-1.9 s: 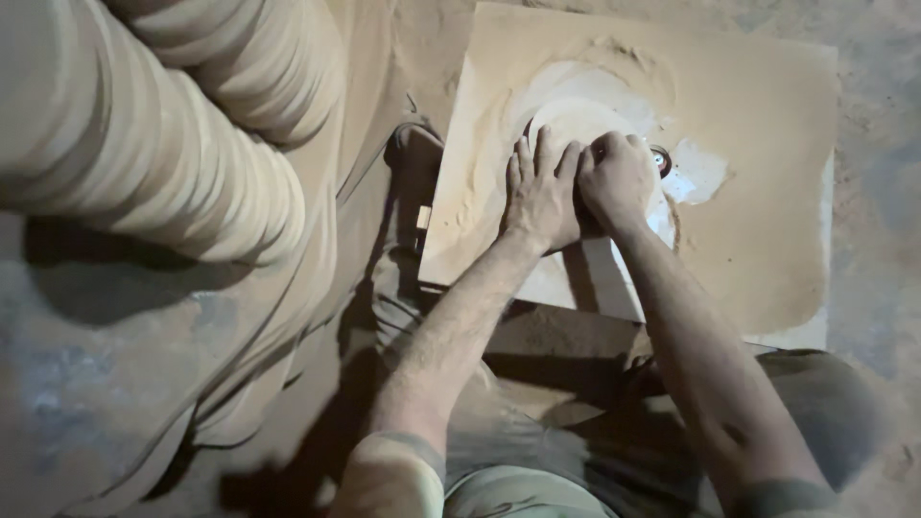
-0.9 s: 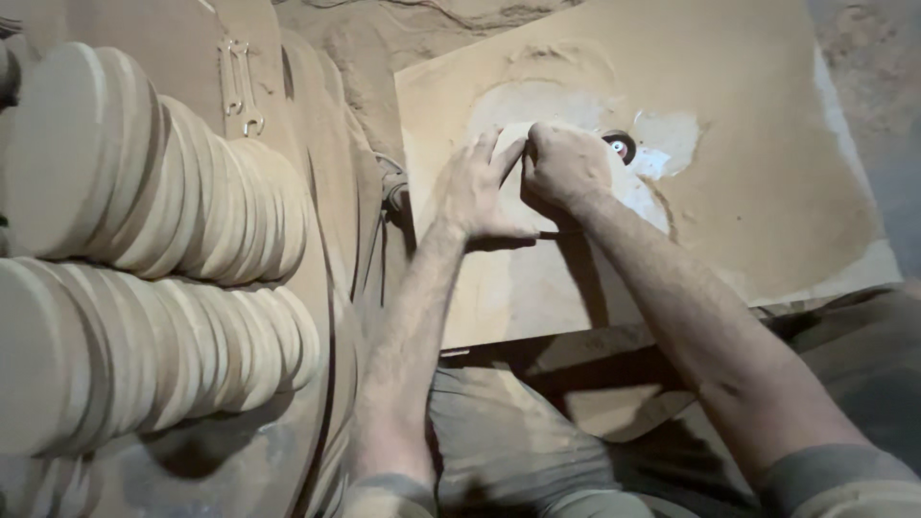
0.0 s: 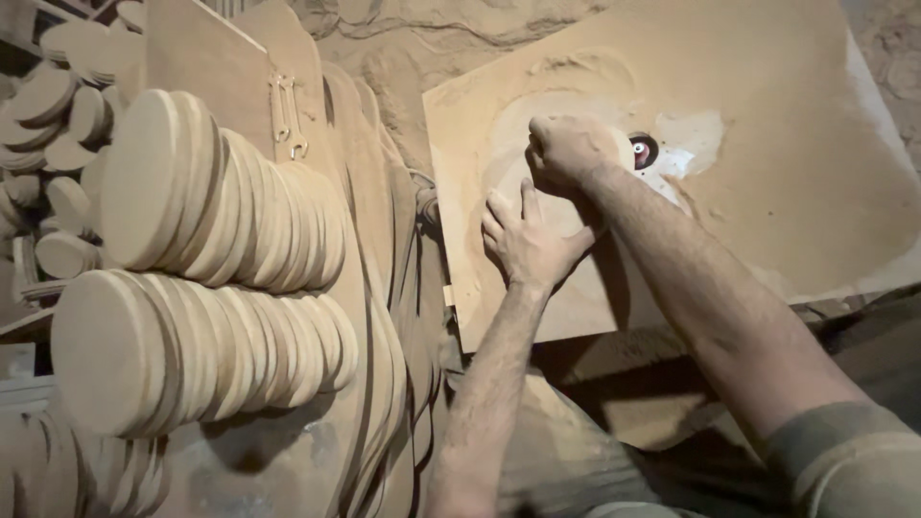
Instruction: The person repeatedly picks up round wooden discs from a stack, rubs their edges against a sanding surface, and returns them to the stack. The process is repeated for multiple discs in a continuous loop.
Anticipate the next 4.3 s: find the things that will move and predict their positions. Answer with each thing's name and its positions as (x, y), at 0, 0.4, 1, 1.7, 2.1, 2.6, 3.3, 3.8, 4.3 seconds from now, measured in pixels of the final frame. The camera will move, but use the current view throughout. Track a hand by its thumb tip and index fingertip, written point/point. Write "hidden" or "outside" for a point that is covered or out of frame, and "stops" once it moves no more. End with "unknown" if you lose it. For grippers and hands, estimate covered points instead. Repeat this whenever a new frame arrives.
oval wooden disc: (564, 180) (557, 185) (574, 190) (583, 159) (583, 149) (586, 196) (577, 173) (576, 146) (572, 135)
left hand: (601, 229)/(524, 178) (596, 242)/(527, 188) (585, 255)/(542, 172) (603, 222)/(553, 173) (589, 192)/(553, 166) (601, 248)/(574, 232) (607, 237)/(588, 190) (602, 198)/(573, 185) (593, 189)/(571, 174)
right hand: (536, 149)/(546, 147) (541, 156)/(551, 155) (550, 160)/(557, 162) (552, 142)/(554, 139) (563, 127)/(561, 127) (565, 155)/(565, 154) (547, 144)/(550, 144) (533, 104)/(534, 106) (547, 98)/(548, 103)

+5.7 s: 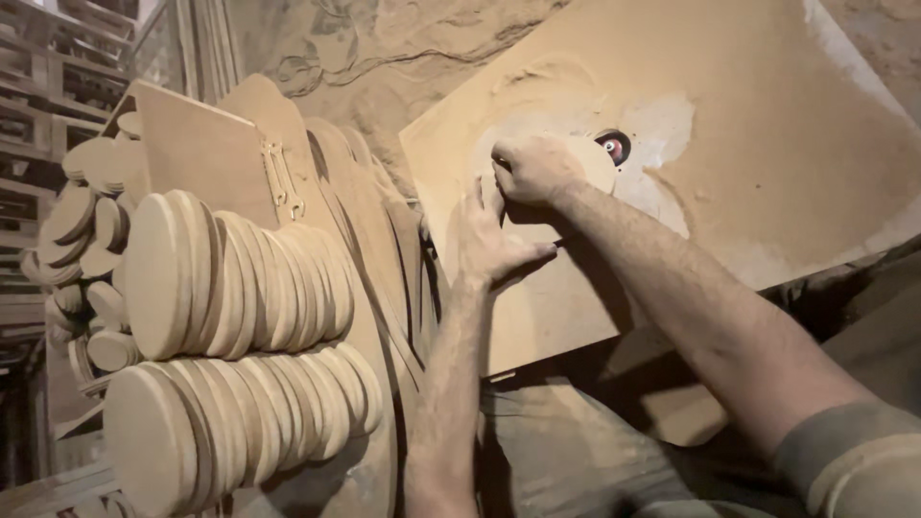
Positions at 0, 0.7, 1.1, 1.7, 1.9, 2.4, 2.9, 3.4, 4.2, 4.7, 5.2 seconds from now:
oval wooden disc: (550, 187) (550, 198) (583, 235) (586, 225) (576, 221) (570, 191) (562, 157) (583, 194) (591, 204) (587, 199) (591, 194)
left hand: (553, 252)/(494, 170) (583, 246)/(520, 207) (592, 272)/(540, 234) (589, 256)/(551, 202) (580, 246)/(558, 241) (571, 222)/(550, 211) (554, 180)/(537, 167) (581, 222)/(548, 207) (540, 168)/(547, 141) (535, 169)/(529, 149) (519, 191)/(508, 176)
right hand: (498, 166)/(503, 165) (504, 160)/(509, 162) (528, 195)/(536, 193) (534, 192)/(541, 192) (529, 200)/(532, 195) (525, 162)/(527, 167) (525, 135)/(526, 138) (559, 173)/(558, 166) (554, 184)/(554, 177) (543, 171)/(549, 170) (531, 166)/(533, 159)

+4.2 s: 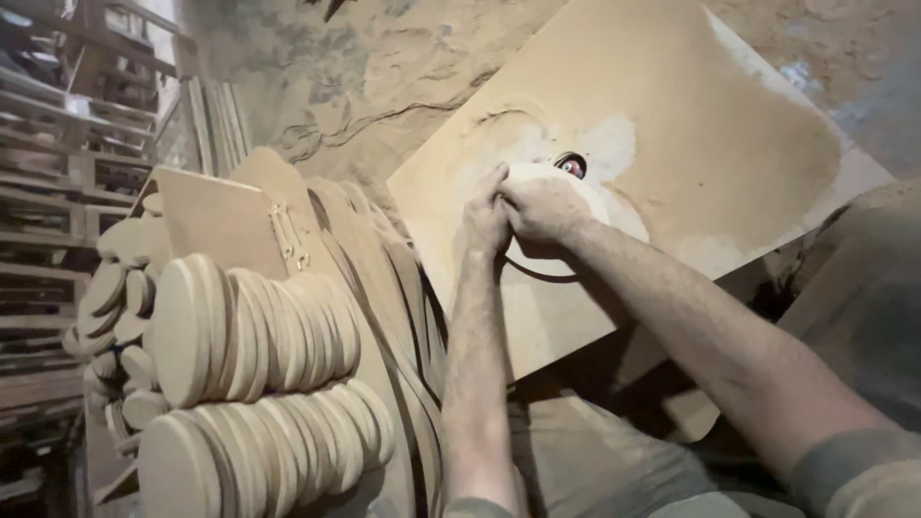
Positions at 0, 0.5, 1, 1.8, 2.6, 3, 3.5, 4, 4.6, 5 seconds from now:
oval wooden disc: (547, 219) (544, 215) (549, 210) (532, 221) (512, 182) (508, 229) (562, 333) (275, 434) (193, 457) hidden
left hand: (500, 192)/(504, 167) (496, 193)/(489, 175) (485, 214)/(474, 202) (513, 275)/(485, 202) (545, 244)/(494, 215) (579, 309)/(509, 268) (550, 397)/(538, 380) outside (235, 475)/(265, 478) (496, 440)/(497, 448)
right hand: (507, 204)/(507, 198) (497, 194)/(504, 192) (488, 190)/(490, 184) (472, 204)/(473, 197) (466, 169)/(474, 168) (474, 213)/(472, 203) (568, 277)/(567, 268) (710, 235)/(709, 215) (679, 285)/(680, 286) outside

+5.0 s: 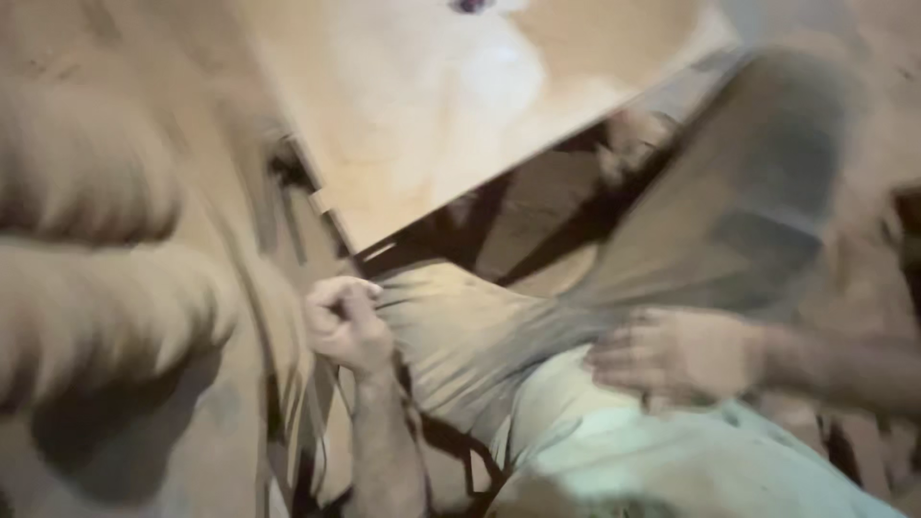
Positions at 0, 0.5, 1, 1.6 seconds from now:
left hand: (349, 278)/(351, 288) (614, 326)/(633, 267) (643, 323)/(664, 268) (636, 260)/(630, 242)
right hand: (635, 350)/(605, 324) (756, 263)/(770, 245) (695, 339)/(703, 366) outside

